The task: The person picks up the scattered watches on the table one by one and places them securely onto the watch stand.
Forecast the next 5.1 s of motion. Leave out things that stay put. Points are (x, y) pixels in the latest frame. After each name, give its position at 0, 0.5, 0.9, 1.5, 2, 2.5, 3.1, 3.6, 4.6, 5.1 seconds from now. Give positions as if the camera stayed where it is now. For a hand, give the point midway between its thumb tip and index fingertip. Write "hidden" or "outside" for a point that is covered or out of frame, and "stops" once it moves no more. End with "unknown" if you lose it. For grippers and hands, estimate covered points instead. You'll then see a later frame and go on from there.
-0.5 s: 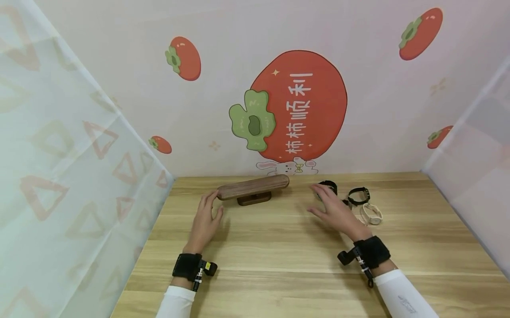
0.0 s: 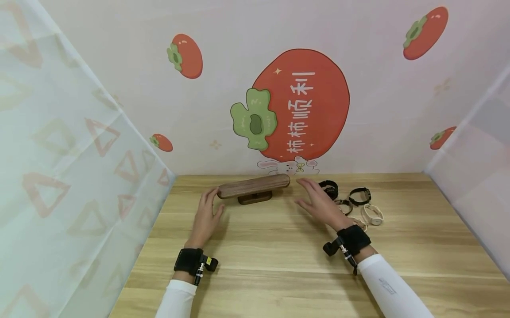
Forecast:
wooden watch stand: (254, 186) (254, 186) (254, 186) (254, 187) (255, 188) (261, 191) (271, 194) (278, 196) (282, 197) (282, 197)
left hand: (217, 197) (217, 195) (216, 193) (218, 194) (219, 194) (225, 194) (235, 196) (241, 197) stops
right hand: (293, 191) (287, 185) (282, 182) (282, 182) (284, 184) (291, 188) (301, 193) (310, 197) (316, 197) (329, 204)

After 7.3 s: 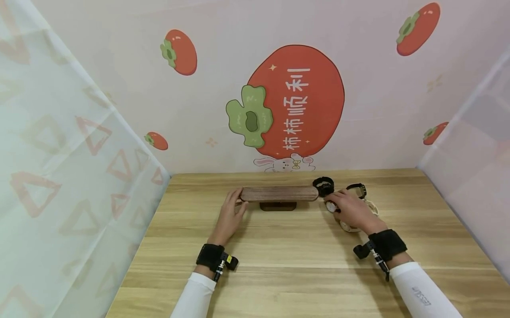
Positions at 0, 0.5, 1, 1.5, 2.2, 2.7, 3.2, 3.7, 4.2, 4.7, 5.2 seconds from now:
white-dial watch with dark strap: (332, 207) (330, 205) (329, 203) (328, 200) (325, 194) (320, 193) (316, 192) (314, 193) stops
right hand: (326, 208) (323, 207) (322, 202) (322, 201) (319, 194) (314, 195) (311, 193) stops

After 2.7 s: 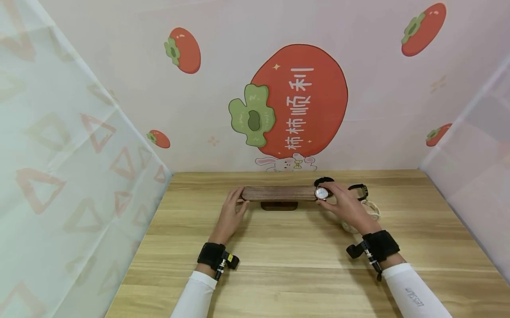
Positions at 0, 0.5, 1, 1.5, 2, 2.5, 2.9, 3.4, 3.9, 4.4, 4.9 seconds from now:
white-dial watch with dark strap: (322, 193) (318, 192) (316, 193) (316, 193) (315, 193) (313, 193) (313, 192) (307, 193) (296, 193) (291, 192) (287, 193)
right hand: (316, 195) (312, 193) (310, 194) (312, 194) (312, 194) (310, 193) (309, 193) (303, 194) (291, 195) (287, 195) (283, 195)

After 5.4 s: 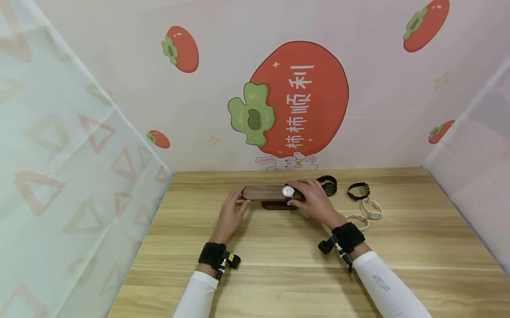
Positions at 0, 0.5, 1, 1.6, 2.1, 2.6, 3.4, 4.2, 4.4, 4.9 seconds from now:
cream watch: (358, 222) (358, 222) (358, 222) (358, 222) (358, 222) (350, 224) (345, 224) (340, 216) (339, 214) (336, 209)
right hand: (284, 194) (286, 194) (307, 195) (334, 205) (344, 220) (345, 225) (337, 225) (331, 216) (330, 214) (328, 211)

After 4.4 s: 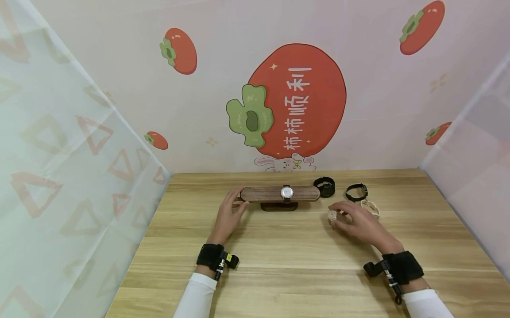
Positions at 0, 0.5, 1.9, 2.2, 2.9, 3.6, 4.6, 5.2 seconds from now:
cream watch: (334, 216) (332, 211) (326, 199) (324, 196) (319, 193) (315, 192) stops
right hand: (328, 215) (326, 212) (321, 201) (320, 197) (314, 194) (309, 194) stops

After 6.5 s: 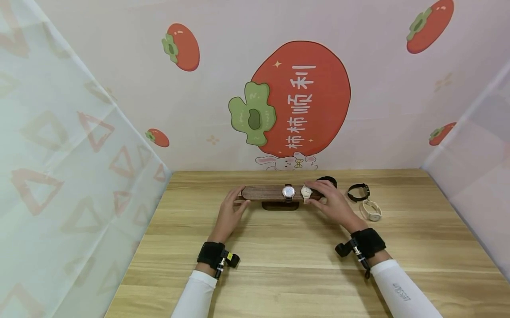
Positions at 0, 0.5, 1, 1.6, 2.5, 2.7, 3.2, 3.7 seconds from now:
right hand: (302, 194) (300, 194) (297, 193) (297, 193) (302, 194) (308, 195) (330, 202) (354, 211)

